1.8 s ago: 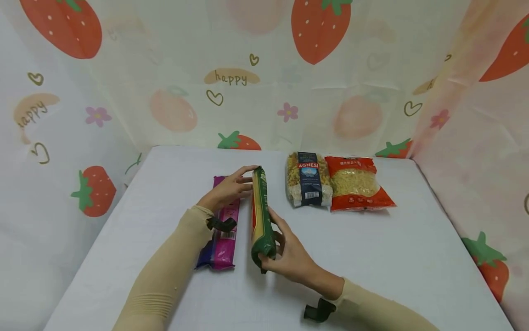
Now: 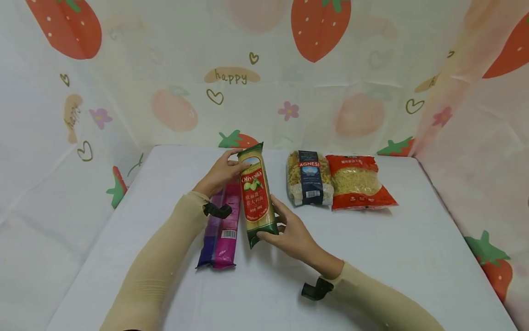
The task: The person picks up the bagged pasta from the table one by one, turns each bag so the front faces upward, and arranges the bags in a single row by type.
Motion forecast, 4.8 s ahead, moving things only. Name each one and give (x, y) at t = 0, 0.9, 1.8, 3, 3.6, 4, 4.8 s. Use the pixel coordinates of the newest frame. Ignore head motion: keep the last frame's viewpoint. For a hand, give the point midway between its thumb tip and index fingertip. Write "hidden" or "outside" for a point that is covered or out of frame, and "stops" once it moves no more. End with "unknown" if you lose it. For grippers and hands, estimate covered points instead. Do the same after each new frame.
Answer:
left hand: (244, 157) (250, 158) (247, 161) (245, 162) (236, 167) (231, 173) (229, 181)
right hand: (261, 209) (258, 199) (252, 199) (251, 201) (250, 205) (240, 214) (217, 243)

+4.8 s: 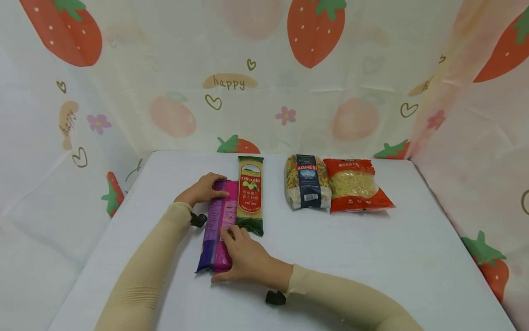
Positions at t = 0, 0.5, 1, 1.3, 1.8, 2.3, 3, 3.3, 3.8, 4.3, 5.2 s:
purple spaghetti bag: (220, 225) (219, 226) (219, 226) (219, 227) (220, 219) (228, 207) (234, 198) (237, 197) (241, 196) (242, 197) (241, 192)
left hand: (227, 185) (227, 186) (225, 187) (223, 186) (222, 177) (220, 157) (227, 165) (229, 162) (228, 161) (227, 163) (223, 158)
right hand: (216, 248) (215, 250) (217, 245) (219, 246) (221, 239) (229, 228) (236, 218) (240, 215) (245, 210) (246, 210) (253, 205)

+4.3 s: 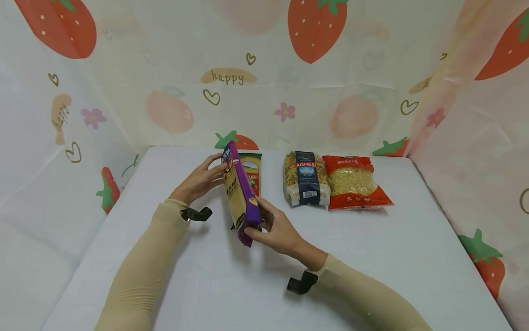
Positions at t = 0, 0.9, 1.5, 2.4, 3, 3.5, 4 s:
purple spaghetti bag: (241, 194) (239, 189) (235, 188) (222, 185) (219, 187) (217, 191) (218, 192)
right hand: (245, 208) (251, 203) (246, 205) (230, 202) (226, 201) (223, 203) (222, 204)

